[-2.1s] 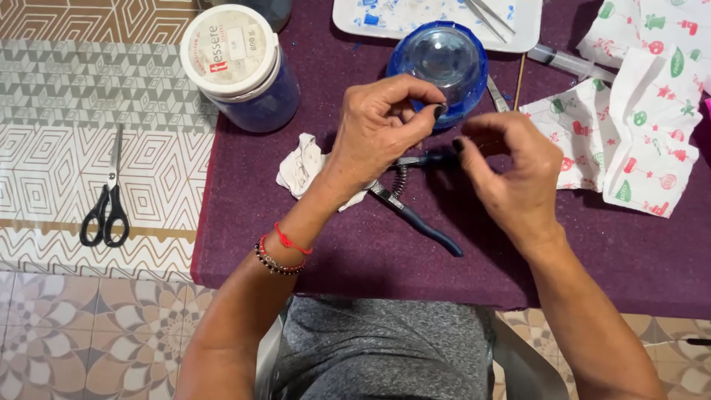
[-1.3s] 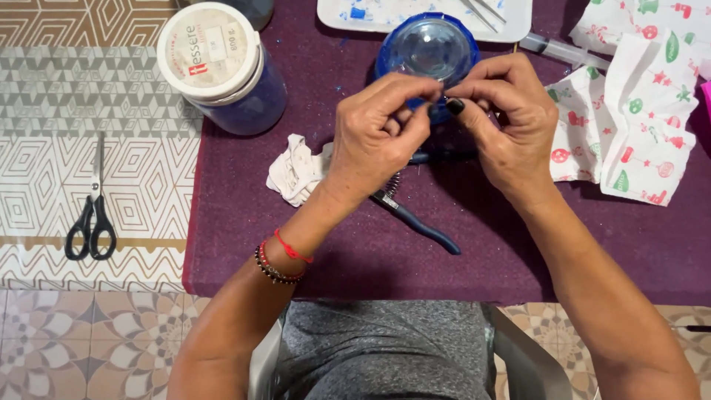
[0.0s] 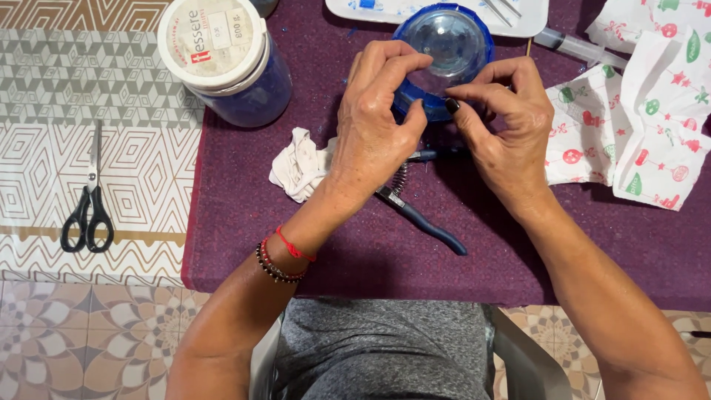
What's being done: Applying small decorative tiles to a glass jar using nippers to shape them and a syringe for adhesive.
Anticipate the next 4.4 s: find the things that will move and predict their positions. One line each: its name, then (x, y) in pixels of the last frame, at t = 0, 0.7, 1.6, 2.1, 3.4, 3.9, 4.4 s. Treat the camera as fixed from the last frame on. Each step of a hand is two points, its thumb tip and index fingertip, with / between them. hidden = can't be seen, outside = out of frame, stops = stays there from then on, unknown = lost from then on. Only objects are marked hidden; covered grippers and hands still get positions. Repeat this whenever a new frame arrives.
blue-handled tile nippers: (400, 203) (400, 203) (400, 203) (400, 203) (400, 203) (400, 203) (405, 176)
small blue glass tile: (447, 97) (446, 101) (460, 94) (469, 90) (455, 110) (399, 48) (377, 32)
left hand: (411, 103)/(426, 61) (433, 104)/(439, 92) (431, 116)/(445, 85) (434, 113)/(431, 62) (450, 115)/(450, 111) (393, 54)/(393, 45) (373, 38)/(372, 26)
right hand: (458, 99)/(451, 87) (457, 100)/(452, 90) (530, 93)/(516, 75) (480, 93)/(473, 79) (470, 106)/(471, 101) (414, 216)/(444, 137) (432, 213)/(451, 154)

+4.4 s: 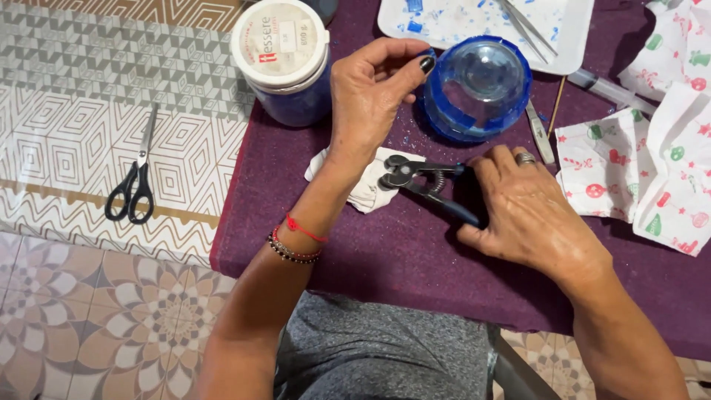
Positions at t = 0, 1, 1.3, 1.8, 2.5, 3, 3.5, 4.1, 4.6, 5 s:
blue-handled tile nippers: (437, 189) (474, 139) (473, 139) (472, 139) (474, 139) (472, 139) (472, 138) (470, 140) (469, 139) (476, 137)
small blue glass tile: (431, 54) (446, 77) (446, 77) (445, 77) (447, 78) (447, 79) (447, 80) (446, 80) (446, 81) (452, 78)
left hand: (427, 59)/(426, 48) (433, 85)/(442, 71) (436, 84)/(442, 71) (435, 84)/(440, 72) (436, 87)/(441, 72) (436, 90)/(441, 75) (434, 89)/(440, 77) (436, 89)/(440, 77) (435, 90)/(441, 79) (445, 87)/(447, 75)
right hand: (457, 227)/(480, 174) (474, 208)/(446, 183) (475, 208)/(448, 184) (469, 204)/(451, 183) (479, 208)/(453, 186) (475, 209)/(451, 184) (476, 207)/(454, 186) (475, 208)/(452, 185) (470, 207)/(458, 187) (481, 202)/(447, 186)

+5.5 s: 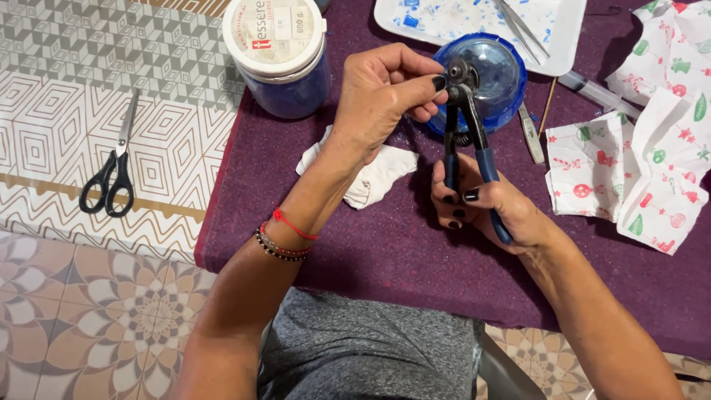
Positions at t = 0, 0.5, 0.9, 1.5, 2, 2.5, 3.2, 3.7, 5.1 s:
right hand: (470, 203)/(439, 182) (467, 204)/(448, 185) (466, 205)/(444, 184) (472, 205)/(444, 182) (465, 198)/(448, 182) (472, 205)/(446, 183) (473, 210)/(449, 185) stops

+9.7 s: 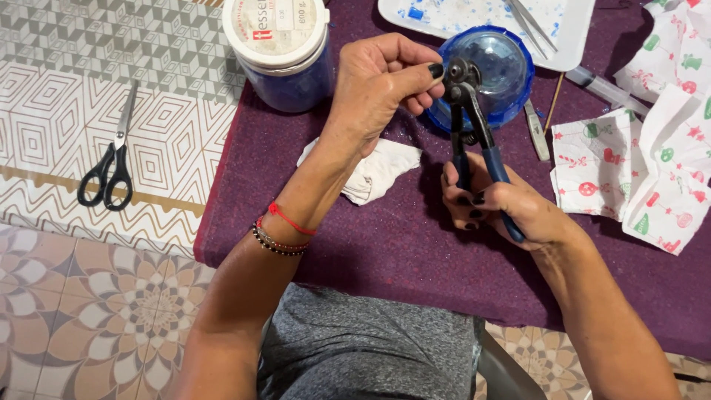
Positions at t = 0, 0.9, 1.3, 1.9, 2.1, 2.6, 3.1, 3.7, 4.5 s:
blue-handled tile nippers: (474, 133) (413, 177) (417, 199) stops
small blue glass tile: (444, 68) (442, 47) (487, 99) (494, 117) (492, 117) (483, 119) (484, 118) (479, 116) hidden
left hand: (435, 74)/(439, 63) (437, 54)/(443, 38) (471, 97)/(490, 93) (478, 118)/(491, 95) (441, 91)/(465, 37) (456, 121)/(495, 63) (458, 117)/(492, 67) (456, 118)/(495, 72) (462, 117)/(503, 69)
right hand: (483, 210)/(455, 186) (427, 206)/(438, 141) (428, 189)/(458, 178) (503, 118)/(501, 111) (507, 117)/(499, 114) (496, 111)/(488, 116) (493, 114)/(492, 111) (495, 111)/(485, 105) (531, 127)/(528, 120)

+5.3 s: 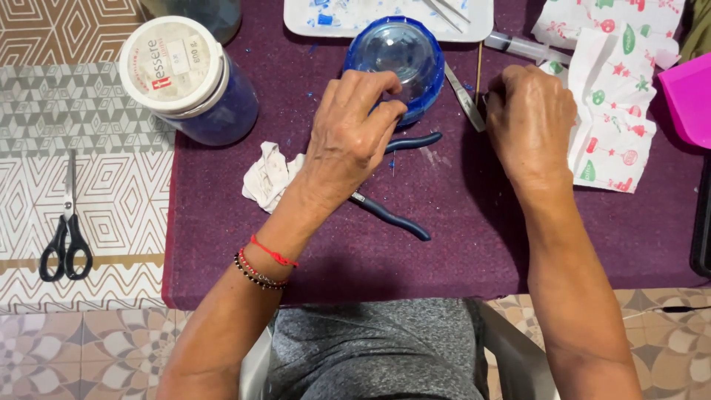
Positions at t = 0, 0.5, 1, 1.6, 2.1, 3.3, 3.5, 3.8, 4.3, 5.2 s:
clear plastic syringe: (533, 51) (519, 45) (566, 16) (526, 44) (465, 135) (400, 161) stops
small blue glass tile: (403, 108) (416, 103) (376, 79) (360, 80) (353, 77) (372, 92) stops
left hand: (393, 101)/(395, 110) (401, 110)/(412, 105) (367, 81)/(372, 76) (354, 87)/(355, 74) (354, 84)/(353, 74) (368, 96)/(374, 87) (366, 96)/(374, 87) (365, 95)/(372, 88) (365, 95)/(373, 87) (362, 92)/(368, 82)
right hand: (509, 95)/(513, 108) (538, 39)/(539, 24) (562, 47)/(569, 42) (494, 74)/(510, 78) (447, 160)/(491, 133) (380, 224)/(369, 197) (380, 221)/(368, 197) (379, 221)/(367, 197) (378, 223)/(366, 197) (383, 219)/(377, 199)

